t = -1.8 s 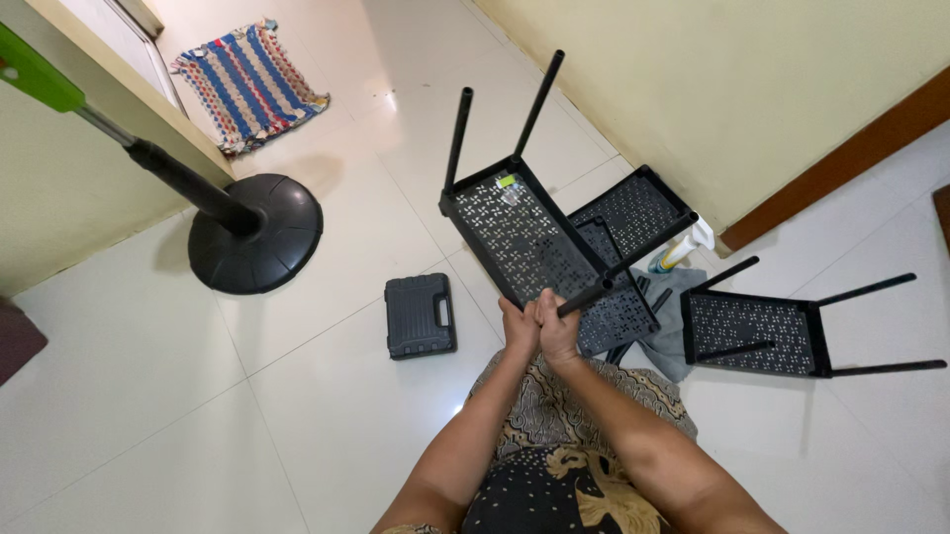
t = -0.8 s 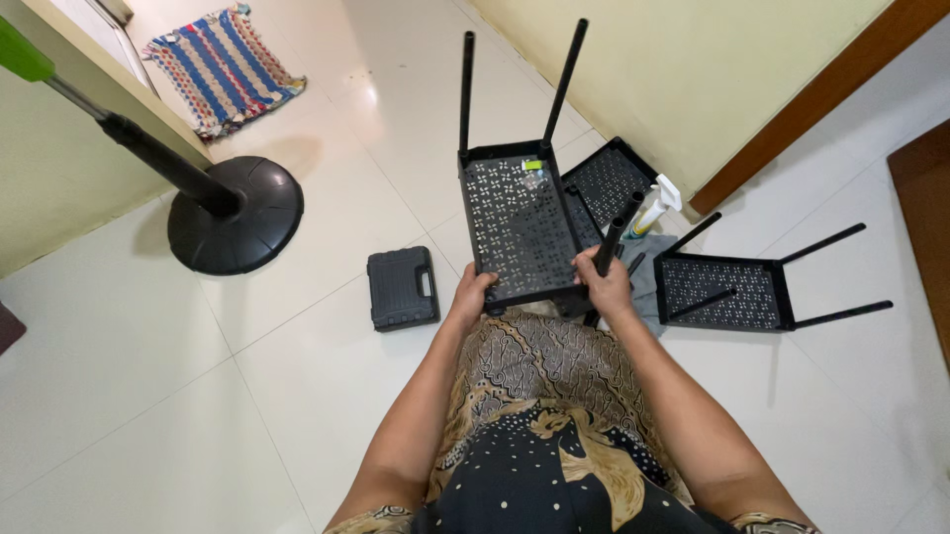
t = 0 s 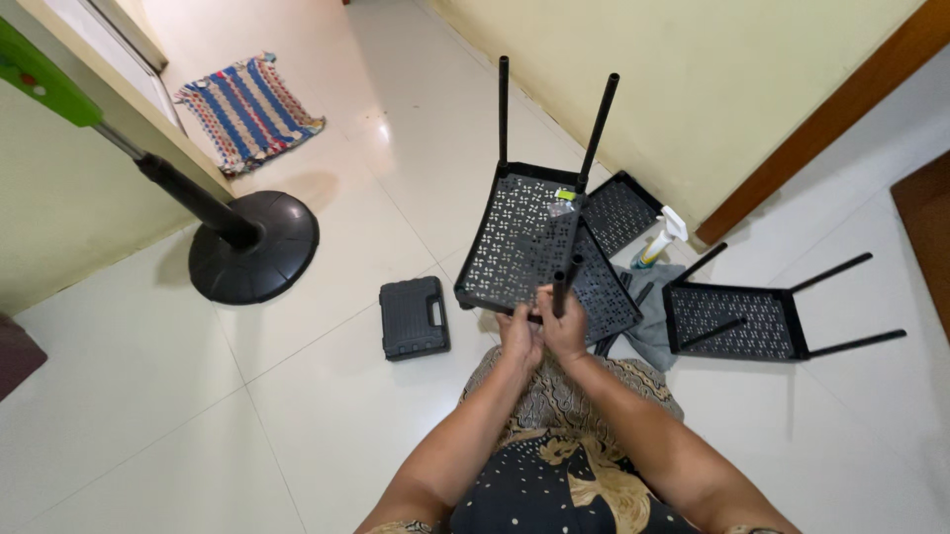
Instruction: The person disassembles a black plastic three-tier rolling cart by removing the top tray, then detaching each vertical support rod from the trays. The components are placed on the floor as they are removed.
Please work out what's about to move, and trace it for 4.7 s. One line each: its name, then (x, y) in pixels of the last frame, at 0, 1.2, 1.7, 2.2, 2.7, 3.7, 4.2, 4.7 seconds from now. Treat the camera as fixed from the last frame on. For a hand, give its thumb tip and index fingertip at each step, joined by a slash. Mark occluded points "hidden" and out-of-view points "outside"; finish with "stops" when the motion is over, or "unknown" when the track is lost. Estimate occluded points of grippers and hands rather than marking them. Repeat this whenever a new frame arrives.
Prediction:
black perforated tray with wheels: (520, 242) (530, 233) (538, 240) (546, 220) (557, 223) (547, 231) (519, 242) (519, 256)
black support rod: (560, 294) (590, 277) (589, 256) (594, 258) (625, 259) (578, 288) (667, 307) (640, 320)
black support rod: (570, 277) (600, 267) (596, 250) (609, 256) (638, 268) (586, 286) (673, 301) (645, 318)
black support rod: (598, 128) (634, 142) (630, 146) (656, 122) (679, 141) (655, 156) (607, 162) (596, 172)
black support rod: (503, 111) (550, 101) (550, 118) (567, 85) (598, 90) (576, 108) (533, 124) (524, 142)
small plastic wrapper with green label: (563, 202) (525, 195) (534, 209) (545, 183) (557, 184) (553, 196) (524, 208) (518, 222)
left hand: (530, 300)/(517, 290) (530, 291)/(499, 288) (535, 286)/(508, 291) (540, 277)/(513, 277) (547, 279)/(517, 270) (531, 287)/(508, 283) (514, 295)/(492, 290) (519, 304)/(500, 302)
right hand: (540, 294)/(542, 294) (566, 268)/(560, 289) (558, 267)/(562, 279) (561, 270)/(571, 288) (585, 256)/(580, 270) (557, 300)/(549, 293) (644, 309)/(648, 301) (633, 314)/(647, 292)

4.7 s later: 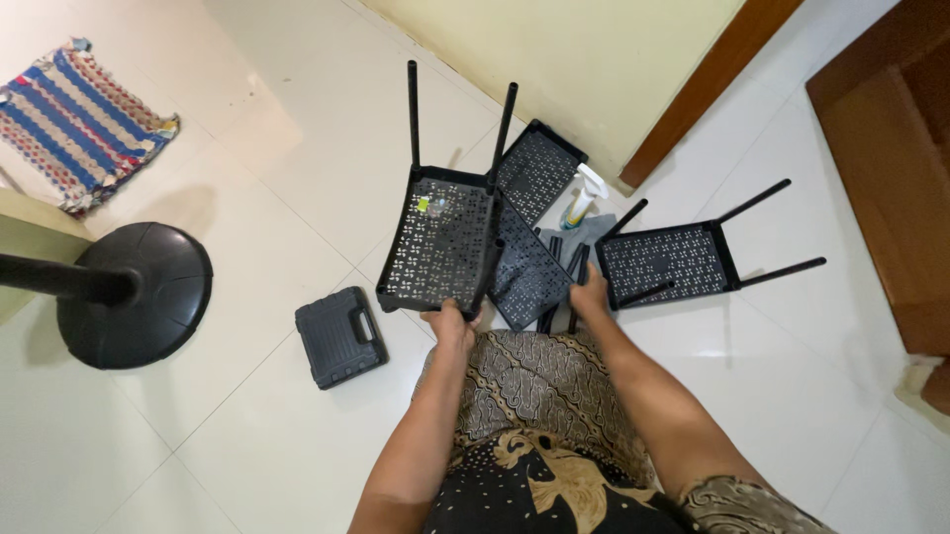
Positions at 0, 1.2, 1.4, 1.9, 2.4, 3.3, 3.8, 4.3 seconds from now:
black perforated tray with wheels: (441, 243) (462, 245) (457, 249) (458, 242) (441, 238) (396, 240) (398, 240) (414, 238)
black perforated tray: (524, 270) (524, 270) (524, 270) (524, 270) (524, 270) (453, 253) (432, 239) (434, 229)
black support rod: (579, 282) (583, 278) (598, 277) (580, 277) (575, 268) hidden hidden hidden
black support rod: (583, 279) (601, 265) (603, 275) (586, 274) (585, 263) hidden hidden hidden
black support rod: (502, 133) (538, 128) (527, 131) (535, 125) (514, 130) (440, 122) (442, 123) (464, 123)
black support rod: (414, 114) (448, 103) (439, 107) (442, 96) (422, 99) (351, 113) (354, 113) (377, 110)
bundle of black rods: (558, 286) (558, 286) (558, 286) (558, 286) (558, 286) (558, 286) (558, 286) (543, 271)
small plastic wrapper with green label: (430, 206) (470, 203) (466, 209) (467, 198) (447, 196) (392, 200) (395, 199) (413, 197)
left hand: (452, 296)/(433, 297) (451, 312)/(447, 298) (446, 316)/(445, 303) (446, 312)/(439, 300) (435, 307)/(424, 294) (404, 304)/(393, 291) (403, 302)/(394, 292) (417, 299)/(407, 288)
right hand: (571, 277)/(581, 251) (583, 278)/(583, 277) (585, 292)/(581, 297) (569, 285)/(571, 280) (558, 284)/(568, 279) (509, 284)/(507, 286) (500, 269)/(499, 274) (541, 287)/(569, 288)

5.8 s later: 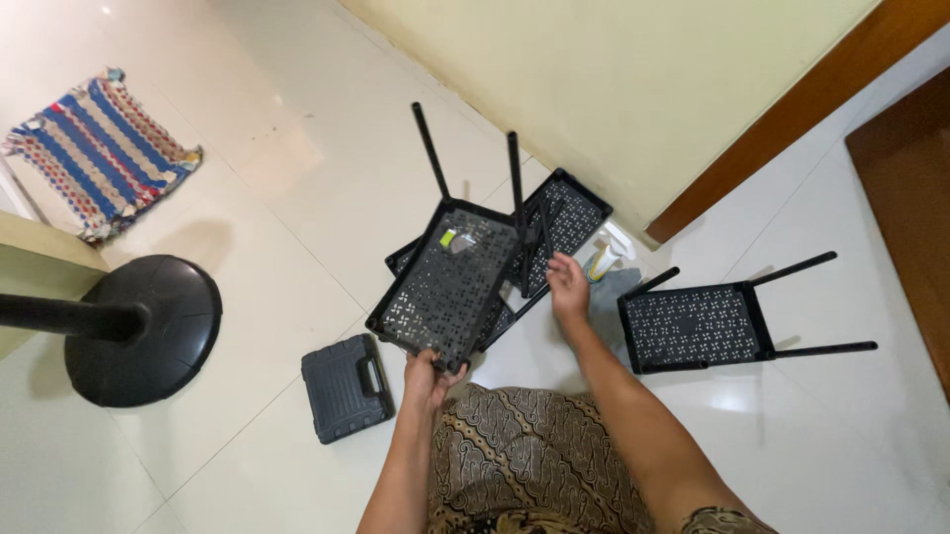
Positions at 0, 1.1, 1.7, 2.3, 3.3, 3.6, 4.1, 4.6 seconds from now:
black perforated tray with wheels: (447, 282) (423, 331) (439, 319) (438, 309) (449, 340) (461, 333) (434, 337) (421, 338)
black support rod: (517, 178) (567, 337) (563, 343) (605, 331) (610, 308) (611, 318) (599, 325) (567, 301)
black support rod: (430, 150) (554, 223) (581, 240) (605, 252) (600, 307) (596, 323) (542, 273) (519, 270)
small plastic wrapper with green label: (456, 240) (482, 319) (500, 319) (501, 317) (504, 349) (508, 355) (478, 347) (470, 342)
left hand: (438, 353)/(425, 336) (471, 368)/(458, 346) (473, 349)/(463, 333) (473, 356)/(460, 335) (464, 395)/(447, 369) (437, 364)/(429, 349) (415, 363)/(407, 350) (415, 366)/(398, 357)
right hand: (547, 268)/(555, 251) (530, 346)/(531, 367) (520, 363)/(532, 385) (543, 342)/(527, 342) (565, 311)/(567, 317) (557, 342)/(572, 357) (569, 333)/(572, 314) (553, 281)/(555, 279)

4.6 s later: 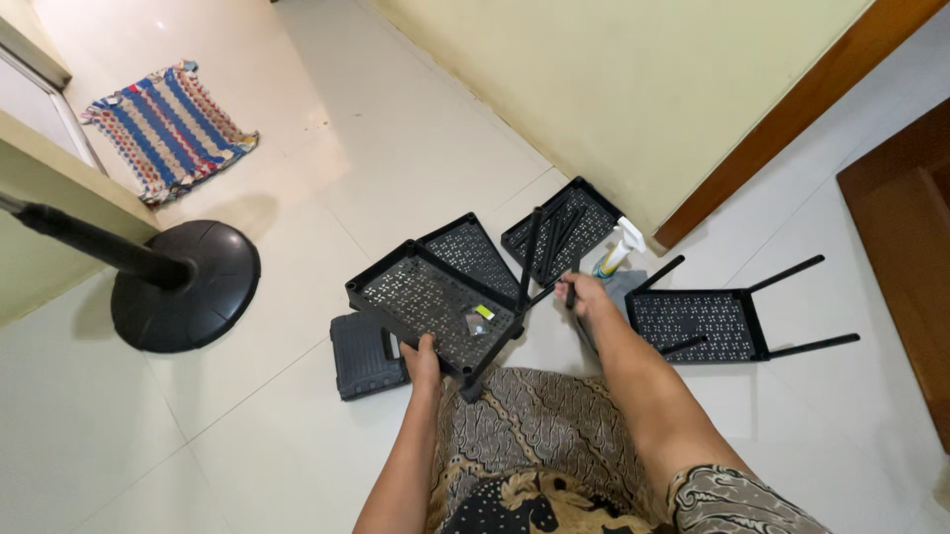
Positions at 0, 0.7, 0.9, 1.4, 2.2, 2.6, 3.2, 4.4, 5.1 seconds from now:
black perforated tray with wheels: (435, 311) (467, 300) (465, 300) (458, 300) (451, 295) (449, 285) (442, 283) (459, 293) (437, 301)
black support rod: (530, 257) (589, 262) (588, 260) (569, 256) (558, 259) (559, 265) (549, 270) hidden hidden
small plastic wrapper with green label: (479, 319) (514, 315) (514, 314) (503, 316) (494, 309) (492, 302) (486, 295) (505, 323) (486, 321)
left hand: (428, 335)/(412, 328) (464, 332)/(441, 323) (457, 331)/(442, 321) (446, 327)/(433, 321) (443, 319)/(429, 313) (445, 316)/(424, 309) (445, 325)/(421, 310) (462, 339)/(442, 315) (447, 341)/(422, 321)
right hand: (560, 270)/(561, 269) (560, 278)/(556, 282) (561, 271)/(556, 295) (546, 278)/(547, 270) (553, 286)/(553, 264) (544, 286)/(542, 275) (559, 265)/(568, 252) (511, 331)/(493, 297) (487, 331)/(482, 316)

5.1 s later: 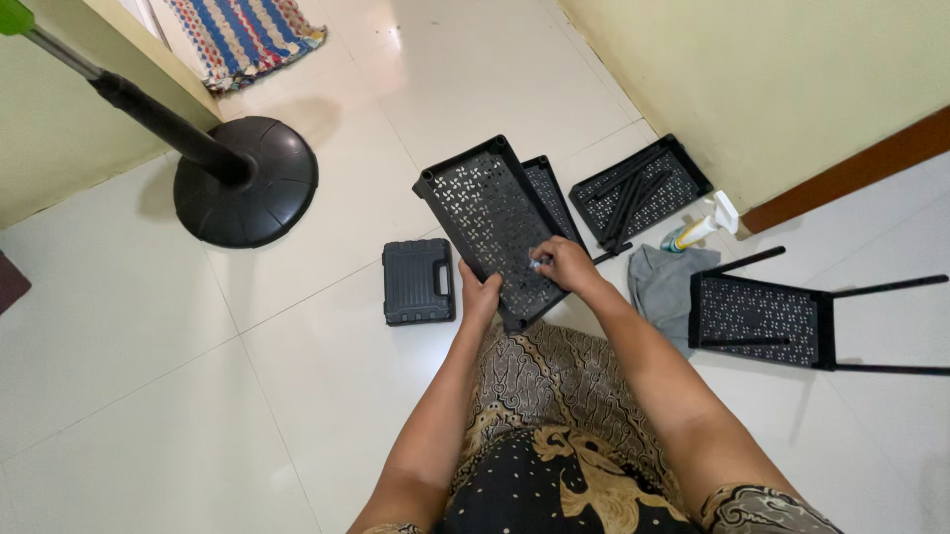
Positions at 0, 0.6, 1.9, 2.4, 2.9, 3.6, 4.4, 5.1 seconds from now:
black perforated tray with wheels: (494, 233) (459, 244) (415, 228) (437, 250) (444, 253) (444, 239) stops
black perforated tray: (762, 320) (762, 320) (762, 320) (762, 320) (762, 320) (762, 320) (672, 304) (556, 268)
black support rod: (742, 343) (742, 343) (742, 343) (742, 343) (742, 343) (742, 343) (696, 319) (588, 289)
black support rod: (892, 369) (892, 369) (892, 369) (892, 369) (892, 369) (892, 369) (813, 339) (693, 239)
black support rod: (889, 286) (889, 286) (889, 286) (889, 286) (889, 286) (889, 286) (785, 255) (644, 166)
grey cloth: (662, 291) (662, 291) (662, 291) (665, 279) (644, 281) (648, 339) (645, 364) (677, 351)
left hand: (497, 275)/(473, 250) (464, 281)/(432, 268) (432, 280)/(390, 266) (427, 285)/(409, 271) (439, 281)/(419, 272) (594, 286)/(598, 254) (625, 301)/(612, 305) (518, 287)/(509, 279)
right hand: (538, 273)/(535, 256) (539, 248)/(539, 244) (492, 264)/(495, 264) (624, 299)/(629, 285) (631, 302)/(632, 296) (682, 327)/(691, 328) (670, 319)/(666, 317) (684, 309)/(701, 285)

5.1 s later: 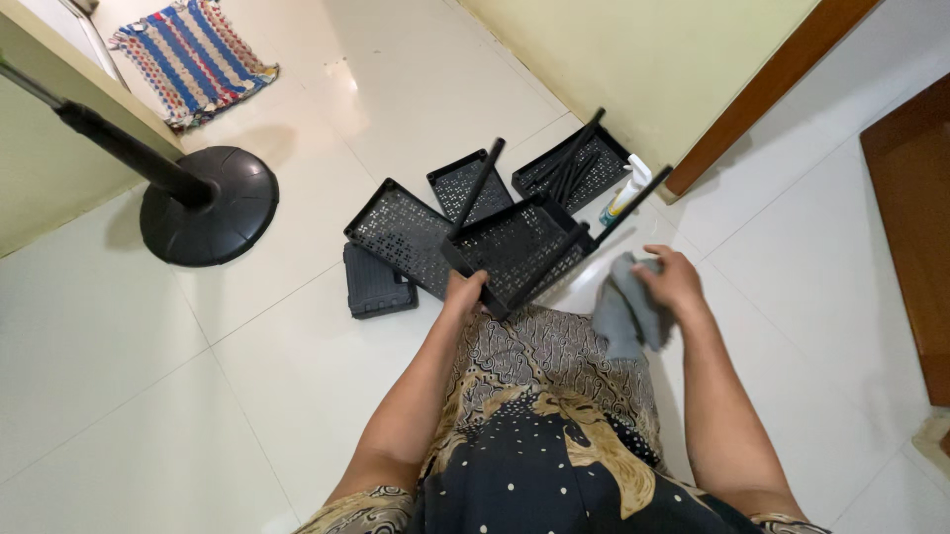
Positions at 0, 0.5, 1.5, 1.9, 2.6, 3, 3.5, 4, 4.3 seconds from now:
black perforated tray: (517, 254) (544, 243) (565, 242) (549, 259) (531, 256) (488, 226) (485, 229) (476, 219) (484, 239)
black support rod: (546, 266) (579, 227) (588, 193) (601, 193) (658, 179) (631, 207) (591, 208) (605, 190) (571, 190)
black support rod: (631, 206) (662, 177) (696, 184) (682, 225) (663, 196) (637, 223) (603, 213) (618, 195) (586, 190)
black support rod: (579, 148) (589, 134) (630, 125) (639, 152) (601, 147) (603, 138) (603, 149) (594, 140) (601, 143)
grey cloth: (631, 306) (607, 295) stops
left hand: (484, 275)/(475, 271) (511, 262)/(500, 268) (516, 246)/(516, 250) (513, 260)/(498, 251) (452, 248)/(469, 254) (522, 262)/(511, 250) (509, 256)/(489, 248) (506, 247)/(478, 240) (507, 248)/(492, 244)
right hand: (633, 268)/(645, 246) (551, 240)/(545, 264) (554, 219)/(548, 220) (582, 212)/(565, 224) (630, 218)/(625, 217) (593, 232)/(588, 240) (556, 238)/(560, 253) (573, 210)/(565, 229) (563, 214)/(541, 209)

